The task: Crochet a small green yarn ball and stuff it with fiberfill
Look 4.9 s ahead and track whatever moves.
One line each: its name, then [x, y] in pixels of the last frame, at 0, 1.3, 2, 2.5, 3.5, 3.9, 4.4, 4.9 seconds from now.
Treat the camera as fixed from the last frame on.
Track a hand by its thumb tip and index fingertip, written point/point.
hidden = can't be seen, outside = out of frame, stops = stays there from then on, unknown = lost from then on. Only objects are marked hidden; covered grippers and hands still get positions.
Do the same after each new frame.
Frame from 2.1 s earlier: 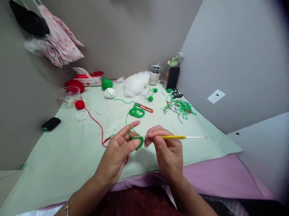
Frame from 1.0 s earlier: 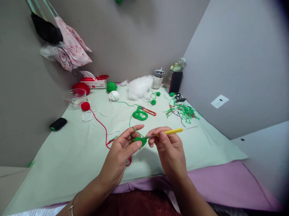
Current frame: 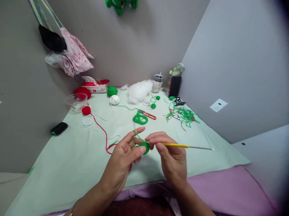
yellow-handled crochet hook: [175, 145] [174, 167] [159, 173] [173, 138] [177, 158] [174, 153] [175, 148] [177, 148]
left hand: [148, 143]/[143, 127] [146, 146]/[143, 133] [147, 143]/[146, 132] [147, 145]/[149, 135] [143, 147]/[145, 136] [143, 149]/[146, 139] [150, 150]/[147, 139] [150, 148]/[146, 139]
right hand: [159, 142]/[151, 144] [152, 153]/[143, 150] [150, 150]/[143, 146] [160, 137]/[154, 140] [154, 151]/[146, 153] [156, 149]/[149, 155] [160, 146]/[151, 154] [161, 146]/[152, 153]

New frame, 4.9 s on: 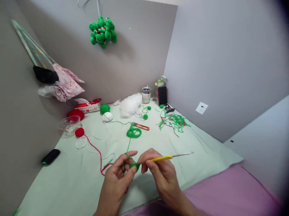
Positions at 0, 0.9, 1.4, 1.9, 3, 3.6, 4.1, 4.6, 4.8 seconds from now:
yellow-handled crochet hook: [161, 158] [158, 181] [161, 158] [156, 154] [159, 155] [156, 174] [151, 173] [155, 167] [158, 165]
small green crocheted piece: [134, 167] [134, 167] [130, 164] [132, 165] [129, 165] [126, 162] [132, 165] [133, 163] [136, 160]
left hand: [139, 163]/[136, 153] [134, 158]/[134, 145] [131, 159]/[130, 145] [132, 159]/[136, 150] [131, 159]/[131, 150] [130, 160]/[129, 152] [135, 159]/[131, 144] stops
right hand: [147, 158]/[140, 168] [143, 166]/[133, 164] [145, 156]/[138, 161] [141, 154]/[134, 157] [145, 154]/[138, 157] [138, 165]/[130, 166] [136, 162]/[128, 161] [137, 160]/[132, 159] [142, 156]/[137, 154]

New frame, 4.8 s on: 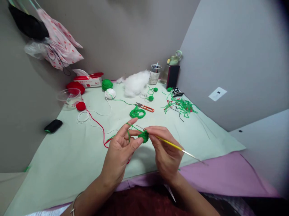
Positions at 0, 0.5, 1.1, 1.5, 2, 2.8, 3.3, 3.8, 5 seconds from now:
yellow-handled crochet hook: [171, 144] [185, 128] [174, 137] [170, 136] [167, 137] [169, 127] [165, 163] [171, 136] [164, 135]
small green crocheted piece: [144, 137] [162, 140] [146, 148] [142, 140] [139, 141] [138, 141] [139, 144] [139, 141] [137, 141]
left hand: [144, 135]/[136, 119] [105, 128]/[107, 124] [99, 96]/[122, 122] [143, 138]/[143, 120] [141, 137]/[139, 120] [138, 136]/[133, 117] [142, 135]/[138, 121] [141, 136]/[139, 121] [142, 139]/[133, 118]
right hand: [150, 134]/[147, 131] [173, 129]/[169, 130] [157, 137]/[153, 137] [151, 133]/[147, 131] [149, 132]/[144, 131] [157, 128]/[150, 132] [148, 143]/[138, 140] [153, 133]/[145, 134] [149, 134]/[143, 137]

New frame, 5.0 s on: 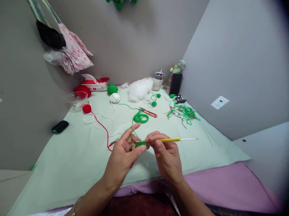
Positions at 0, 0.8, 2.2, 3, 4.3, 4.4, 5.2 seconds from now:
yellow-handled crochet hook: [169, 140] [173, 138] [160, 178] [175, 142] [175, 135] [174, 135] [170, 140]
left hand: [147, 143]/[138, 123] [145, 143]/[137, 123] [148, 144]/[141, 127] [147, 147]/[139, 124] [145, 142]/[144, 130] stops
right hand: [155, 139]/[149, 142] [161, 137]/[154, 139] [148, 154]/[141, 149] [157, 140]/[151, 141] [163, 133]/[157, 137] [163, 134]/[157, 138] [156, 138]/[150, 139]

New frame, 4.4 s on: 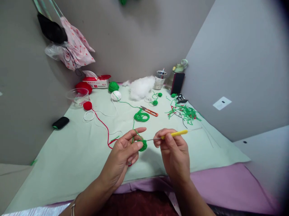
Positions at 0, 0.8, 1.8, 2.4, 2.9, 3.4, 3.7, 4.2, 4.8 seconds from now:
yellow-handled crochet hook: [177, 134] [172, 139] [177, 133] [180, 148] [171, 153] [173, 132] [177, 132] [178, 157] [182, 145]
right hand: [165, 133]/[159, 136] [157, 137]/[152, 138] [164, 135]/[156, 140] [158, 143]/[150, 142] [154, 142]/[147, 139] [161, 132]/[154, 135] [165, 133]/[156, 138] [158, 145]/[149, 143] [160, 143]/[153, 143]

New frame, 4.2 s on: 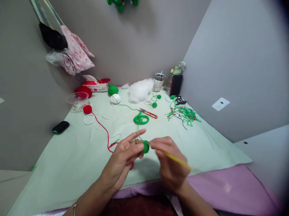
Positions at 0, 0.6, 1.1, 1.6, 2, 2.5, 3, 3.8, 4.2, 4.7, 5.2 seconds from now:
yellow-handled crochet hook: [176, 160] [179, 148] [176, 145] [175, 137] [157, 180] [172, 157] [173, 143] [173, 139] [172, 136] [175, 135] [181, 147]
left hand: [147, 142]/[145, 129] [148, 145]/[146, 128] [151, 147]/[150, 131] [147, 150]/[146, 132] [148, 145]/[142, 129] [148, 145]/[143, 129] [147, 146]/[148, 133] [147, 145]/[144, 126] [148, 147]/[148, 130] [144, 145]/[144, 132] [144, 146]/[145, 134]
right hand: [157, 148]/[147, 146] [158, 145]/[152, 146] [159, 142]/[152, 143] [162, 137]/[155, 141] [147, 155]/[139, 152] [149, 147]/[143, 145] [155, 141]/[150, 142] [159, 139]/[152, 142] [161, 137]/[154, 142] [165, 134]/[157, 140] [161, 146]/[153, 149]

